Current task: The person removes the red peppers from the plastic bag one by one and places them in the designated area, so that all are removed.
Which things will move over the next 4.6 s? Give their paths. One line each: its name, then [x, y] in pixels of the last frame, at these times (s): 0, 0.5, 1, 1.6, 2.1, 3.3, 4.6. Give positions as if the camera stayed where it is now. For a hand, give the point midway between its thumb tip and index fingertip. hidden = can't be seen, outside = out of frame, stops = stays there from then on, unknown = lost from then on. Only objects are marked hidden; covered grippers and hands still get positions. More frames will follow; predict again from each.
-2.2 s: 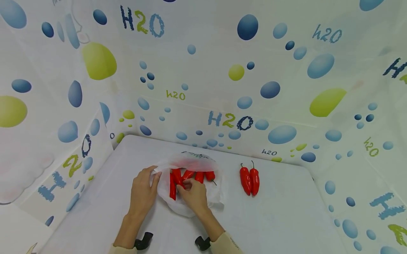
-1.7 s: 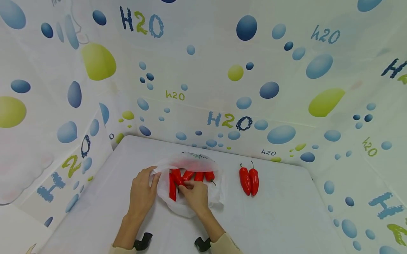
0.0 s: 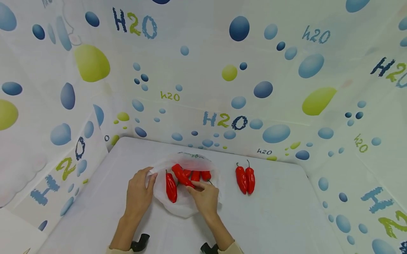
red pepper: [182, 176] [183, 176] [188, 175] [193, 175] [197, 176] [210, 176] [228, 174]
right hand: [184, 184] [187, 184] [190, 183] [196, 184] [201, 185] [214, 187] [231, 185]

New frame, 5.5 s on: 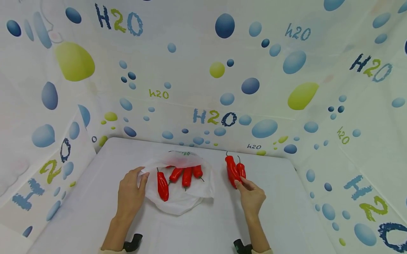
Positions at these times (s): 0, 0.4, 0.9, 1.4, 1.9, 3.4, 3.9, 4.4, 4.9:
red pepper: [232, 170] [239, 169] [243, 170] [245, 171] [248, 171] [247, 175] stops
right hand: [235, 178] [239, 178] [242, 178] [245, 180] [247, 181] [246, 184] [245, 184] [247, 180] [236, 173]

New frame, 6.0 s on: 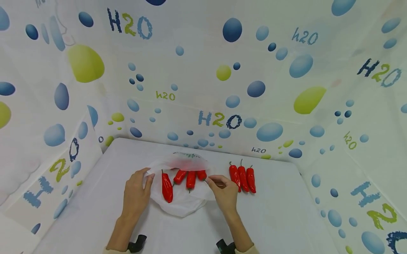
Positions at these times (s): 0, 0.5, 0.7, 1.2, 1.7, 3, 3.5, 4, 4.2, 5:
red pepper: [167, 188] [167, 188] [167, 188] [167, 188] [167, 188] [166, 186] [167, 187] [170, 185] [171, 185] [175, 185]
right hand: [204, 178] [188, 183] [182, 185] [174, 189] [169, 192] [163, 196] [165, 197] [168, 195] [170, 194] [175, 193]

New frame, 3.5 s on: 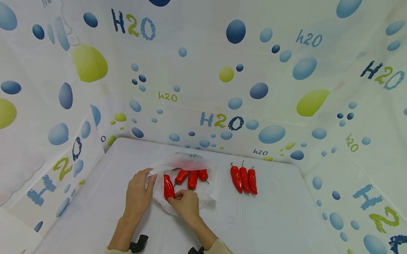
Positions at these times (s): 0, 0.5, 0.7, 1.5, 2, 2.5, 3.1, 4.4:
red pepper: [169, 188] [171, 185] [172, 185] [177, 185] [180, 186] [183, 187] [188, 186] [208, 177]
right hand: [166, 198] [170, 195] [171, 194] [176, 193] [179, 195] [183, 195] [187, 195] [206, 187]

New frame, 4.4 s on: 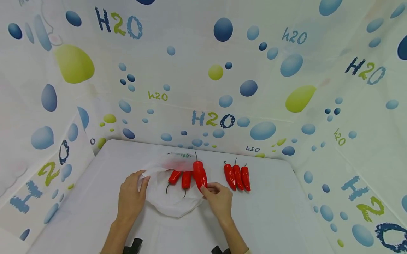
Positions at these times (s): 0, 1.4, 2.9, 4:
red pepper: [200, 176] [226, 170] [248, 172] [254, 175]
right hand: [199, 186] [224, 180] [245, 182] [250, 184]

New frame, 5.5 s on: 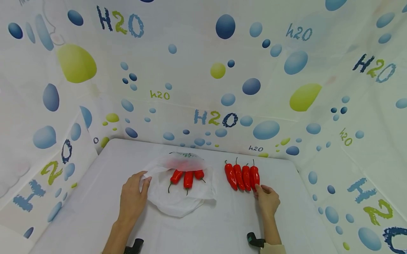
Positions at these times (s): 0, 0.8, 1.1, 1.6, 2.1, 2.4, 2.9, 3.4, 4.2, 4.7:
right hand: [254, 185] [249, 176] [239, 175] [223, 176] [208, 177] [199, 180] [192, 183] [192, 180] [195, 176] [195, 175]

